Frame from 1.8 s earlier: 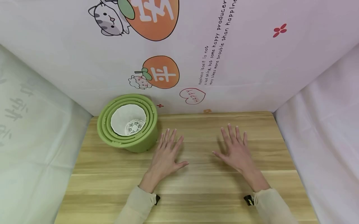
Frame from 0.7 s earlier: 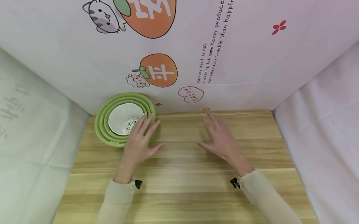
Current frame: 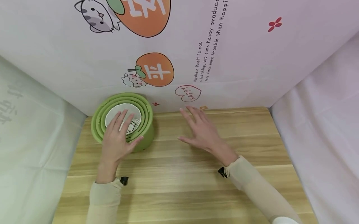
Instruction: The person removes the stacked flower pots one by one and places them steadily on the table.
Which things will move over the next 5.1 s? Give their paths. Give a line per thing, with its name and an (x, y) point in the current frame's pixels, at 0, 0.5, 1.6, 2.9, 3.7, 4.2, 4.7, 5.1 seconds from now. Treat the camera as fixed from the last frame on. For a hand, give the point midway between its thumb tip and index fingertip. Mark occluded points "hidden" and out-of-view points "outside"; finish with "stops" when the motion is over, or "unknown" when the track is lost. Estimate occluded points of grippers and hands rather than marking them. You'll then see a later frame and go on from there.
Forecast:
left hand: (142, 126) (130, 120) (115, 117) (106, 116) stops
right hand: (183, 124) (175, 121) unknown

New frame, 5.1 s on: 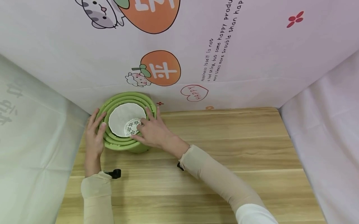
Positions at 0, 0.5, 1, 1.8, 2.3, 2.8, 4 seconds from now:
small white plastic flower pot: (127, 121) (127, 120) (126, 120) (125, 119) (124, 118) (123, 117) (121, 111)
right hand: (139, 133) (138, 133) (138, 133) (137, 130) (136, 130) (135, 129) (134, 125)

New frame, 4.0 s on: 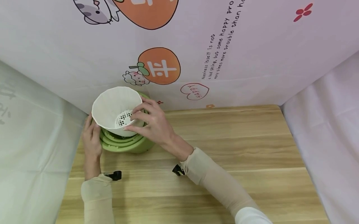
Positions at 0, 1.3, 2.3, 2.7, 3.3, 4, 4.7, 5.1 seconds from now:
small white plastic flower pot: (118, 112) (137, 103) (162, 99) (169, 98) (178, 99) (189, 101) (199, 104) (205, 104)
right hand: (132, 126) (149, 119) (171, 113) (178, 112) (186, 111) (197, 113) (207, 115) (213, 116)

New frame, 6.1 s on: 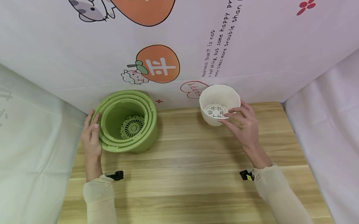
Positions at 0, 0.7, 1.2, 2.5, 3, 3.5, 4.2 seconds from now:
small white plastic flower pot: (219, 105) (227, 107) (235, 108) (247, 110) (250, 110) (253, 111) (254, 111)
right hand: (227, 119) (234, 120) (241, 121) (253, 123) (256, 123) (258, 123) (262, 122)

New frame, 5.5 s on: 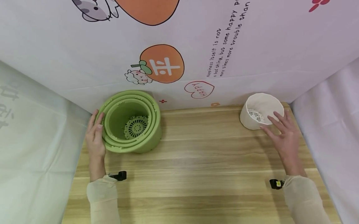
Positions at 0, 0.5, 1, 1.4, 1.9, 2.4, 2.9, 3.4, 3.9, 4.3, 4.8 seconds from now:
right hand: (268, 123) (263, 119) (257, 118) (249, 116) (242, 116) (235, 113) (225, 114) (207, 113) (197, 112) (191, 111) (180, 115)

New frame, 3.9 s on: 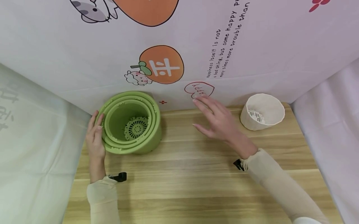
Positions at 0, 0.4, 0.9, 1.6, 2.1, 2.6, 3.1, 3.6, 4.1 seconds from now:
right hand: (197, 112) (191, 112) (180, 116) (168, 121) (163, 125) (156, 126) (148, 127) (144, 128) (142, 130)

